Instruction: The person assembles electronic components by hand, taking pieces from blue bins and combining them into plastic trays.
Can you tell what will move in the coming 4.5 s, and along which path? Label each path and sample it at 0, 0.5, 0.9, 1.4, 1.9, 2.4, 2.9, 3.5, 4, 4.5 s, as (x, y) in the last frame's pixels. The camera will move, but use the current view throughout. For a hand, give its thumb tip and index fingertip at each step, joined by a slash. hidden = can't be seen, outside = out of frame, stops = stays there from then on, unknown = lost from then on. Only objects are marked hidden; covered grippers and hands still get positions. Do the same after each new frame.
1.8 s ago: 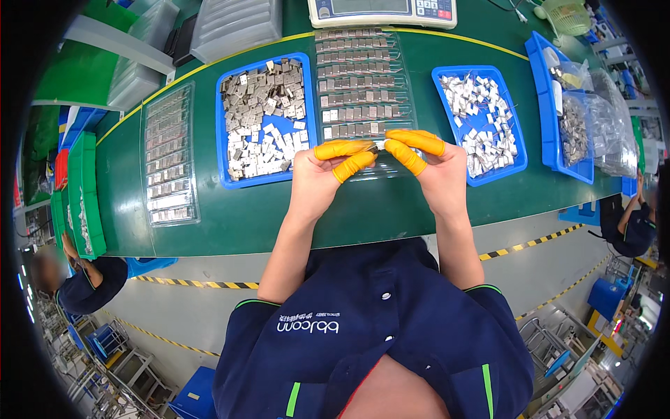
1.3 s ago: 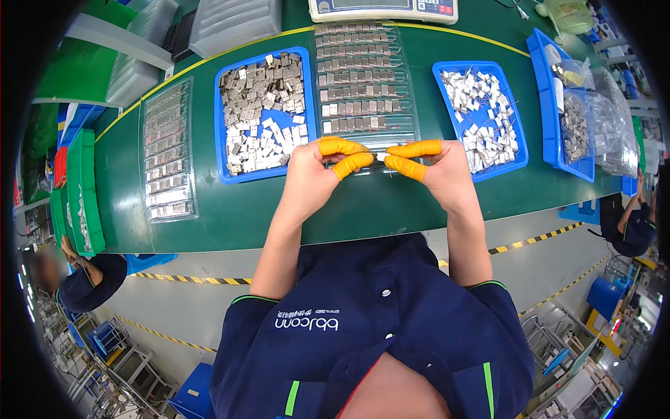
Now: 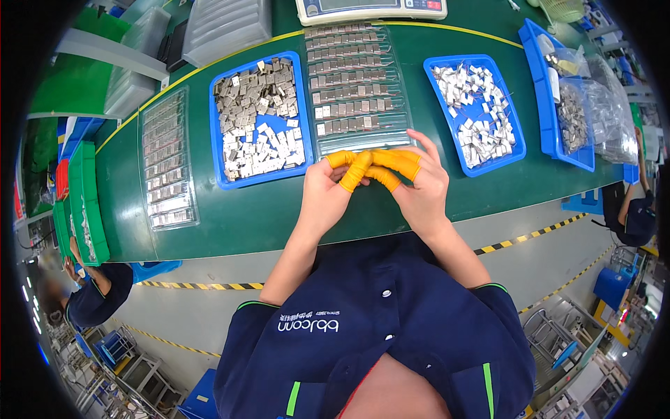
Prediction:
metal connector shell: (368, 166) (365, 170) (361, 172) (371, 160) (385, 122) stops
metal connector shell: hidden hidden hidden hidden hidden hidden hidden (280, 112) (339, 114) (351, 120)
white plastic insert with wires: hidden hidden hidden hidden hidden hidden hidden (473, 100) (348, 116) (360, 116)
left hand: (364, 163)/(369, 161) (357, 165)/(363, 164) (361, 167)/(366, 167) (366, 156)/(374, 158) (380, 188)/(376, 159) (350, 181)/(356, 158) (274, 128)/(265, 118) (275, 122)/(275, 107) (331, 129)/(329, 110) (342, 129)/(337, 113)
right hand: (380, 170)/(379, 153) (385, 173)/(378, 160) (398, 154)/(397, 140) (386, 162)/(382, 148) (403, 126)/(401, 118) (447, 114)/(443, 100) (463, 116)/(468, 103) (474, 105)/(482, 99) (357, 130)/(354, 107) (371, 124)/(371, 110)

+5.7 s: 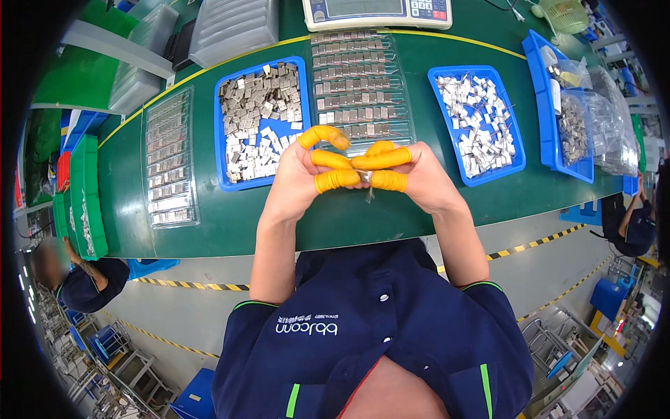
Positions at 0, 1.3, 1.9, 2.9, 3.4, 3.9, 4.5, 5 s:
metal connector shell: (361, 178) (373, 178) (385, 129) (397, 126) stops
left hand: (352, 172)/(346, 142) (364, 172)/(361, 154) (368, 129)/(359, 123) (400, 168)/(387, 134) (376, 185)/(361, 147) (368, 206)/(354, 170) (292, 155)/(282, 139) (268, 133)/(267, 123)
right hand: (366, 181)/(356, 163) (380, 180)/(376, 175) (417, 139)/(421, 125) (412, 137)/(406, 126) (472, 134)/(480, 119) (473, 147)/(485, 128) (492, 131)/(496, 121) (497, 131)/(507, 123)

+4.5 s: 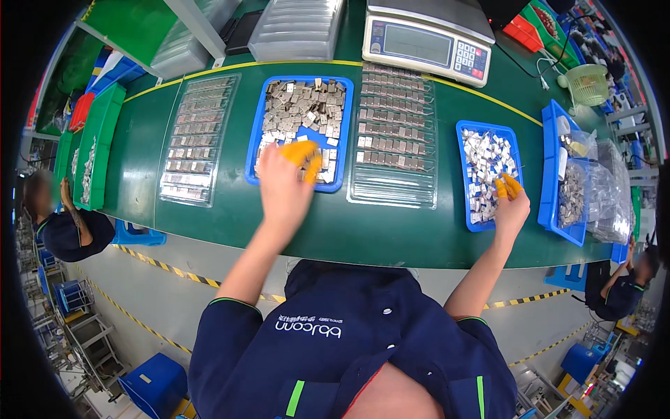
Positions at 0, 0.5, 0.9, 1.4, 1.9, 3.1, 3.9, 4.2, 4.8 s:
metal connector shell: hidden hidden (295, 130) (374, 162) (381, 179) (358, 178) (358, 172) stops
white plastic insert with wires: (500, 178) (506, 181) (490, 168) (382, 164) (388, 180) hidden hidden hidden hidden
left hand: (320, 167)/(315, 151) (301, 141)/(302, 132) (299, 137)/(299, 126) (363, 164)/(366, 150) (369, 185)/(369, 169) (332, 185)/(330, 174) (359, 200)/(355, 181) (303, 153)/(298, 141) (307, 143)/(302, 135)
right hand: (498, 185)/(504, 176) (503, 186)/(514, 180) (488, 176)/(496, 168) (395, 174)/(399, 155) (397, 192)/(399, 176) (369, 183)/(369, 175) (479, 187)/(491, 179) (484, 187)/(496, 183) (500, 180)/(509, 175)

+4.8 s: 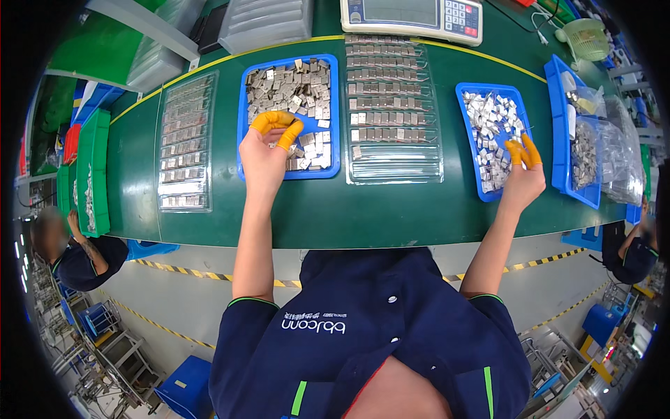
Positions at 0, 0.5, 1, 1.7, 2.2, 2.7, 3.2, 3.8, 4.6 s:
metal connector shell: (294, 122) (347, 139) (363, 138) (383, 160) (381, 205) (361, 173) (363, 155) stops
white plastic insert with wires: (514, 138) (509, 139) (499, 140) (390, 161) (385, 209) hidden hidden hidden hidden
left hand: (299, 129)/(293, 120) (333, 147)/(336, 130) (354, 147)/(353, 129) (371, 165)/(370, 148) (373, 202)/(367, 174) (351, 176)/(344, 166) (283, 165)/(276, 160) (303, 142)/(294, 132) (297, 131)/(291, 122)
right hand: (510, 146)/(519, 140) (510, 148)/(517, 143) (508, 142)/(510, 137) (397, 168)/(402, 151) (385, 217)/(376, 190) (375, 179)/(375, 163) (375, 161)/(373, 151) (481, 140)/(488, 128) (497, 152)/(503, 145)

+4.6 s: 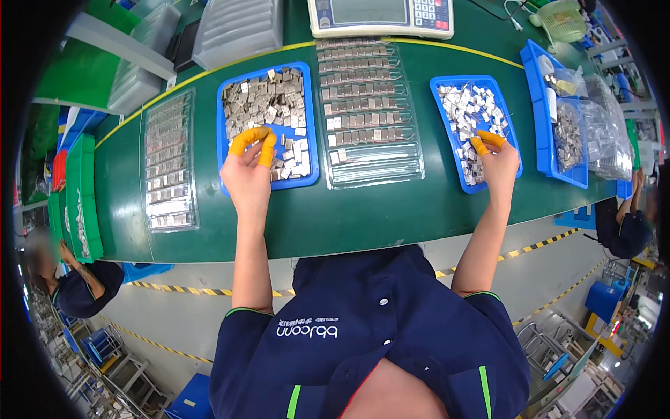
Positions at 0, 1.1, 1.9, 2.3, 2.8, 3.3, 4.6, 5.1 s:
metal connector shell: (271, 133) (355, 152) (369, 182) (363, 172) (363, 175) (352, 167) (350, 153) (350, 153)
white plastic insert with wires: (475, 136) (364, 150) (374, 183) hidden hidden hidden hidden hidden
metal connector shell: hidden hidden hidden hidden hidden hidden (300, 124) (344, 143)
white plastic insert with wires: hidden hidden hidden hidden hidden hidden (477, 124) (407, 137)
left hand: (274, 141)/(267, 132) (350, 162)/(345, 147) (363, 185)/(359, 166) (358, 162)/(362, 168) (357, 171)/(359, 174) (346, 172)/(355, 177) (295, 138)/(293, 119) (338, 153)/(335, 135)
right hand: (478, 142)/(483, 134) (377, 154)/(376, 138) (371, 188)/(363, 169) (380, 168)/(375, 151) (386, 167)/(377, 144) (371, 173)/(369, 164) (480, 134)/(484, 128) (424, 142)/(423, 123)

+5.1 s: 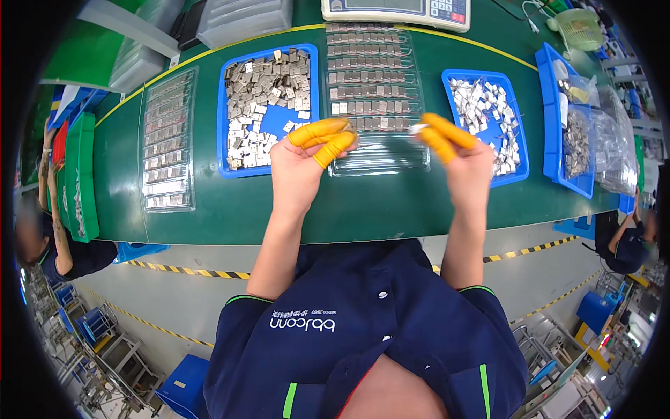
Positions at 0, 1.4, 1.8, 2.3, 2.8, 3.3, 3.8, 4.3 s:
metal connector shell: (351, 130) (364, 169) (365, 144) stops
metal connector shell: hidden hidden hidden hidden (273, 116) (298, 132) (342, 151) (349, 139)
white plastic insert with wires: hidden hidden hidden hidden (496, 128) (499, 124) (499, 126) (391, 139)
left hand: (344, 139)/(342, 121) (352, 177)/(353, 161) (268, 138)/(265, 125) (286, 130)/(274, 118) (278, 122)/(272, 120) (286, 148)/(287, 125) (328, 160)/(330, 143) (338, 145)/(333, 131)
right hand: (433, 135)/(434, 116) (372, 171)/(373, 162) (375, 149)/(377, 141) (484, 142)/(494, 134) (495, 133)/(503, 128) (499, 130)/(504, 124) (492, 132)/(502, 123) (402, 141)/(401, 125)

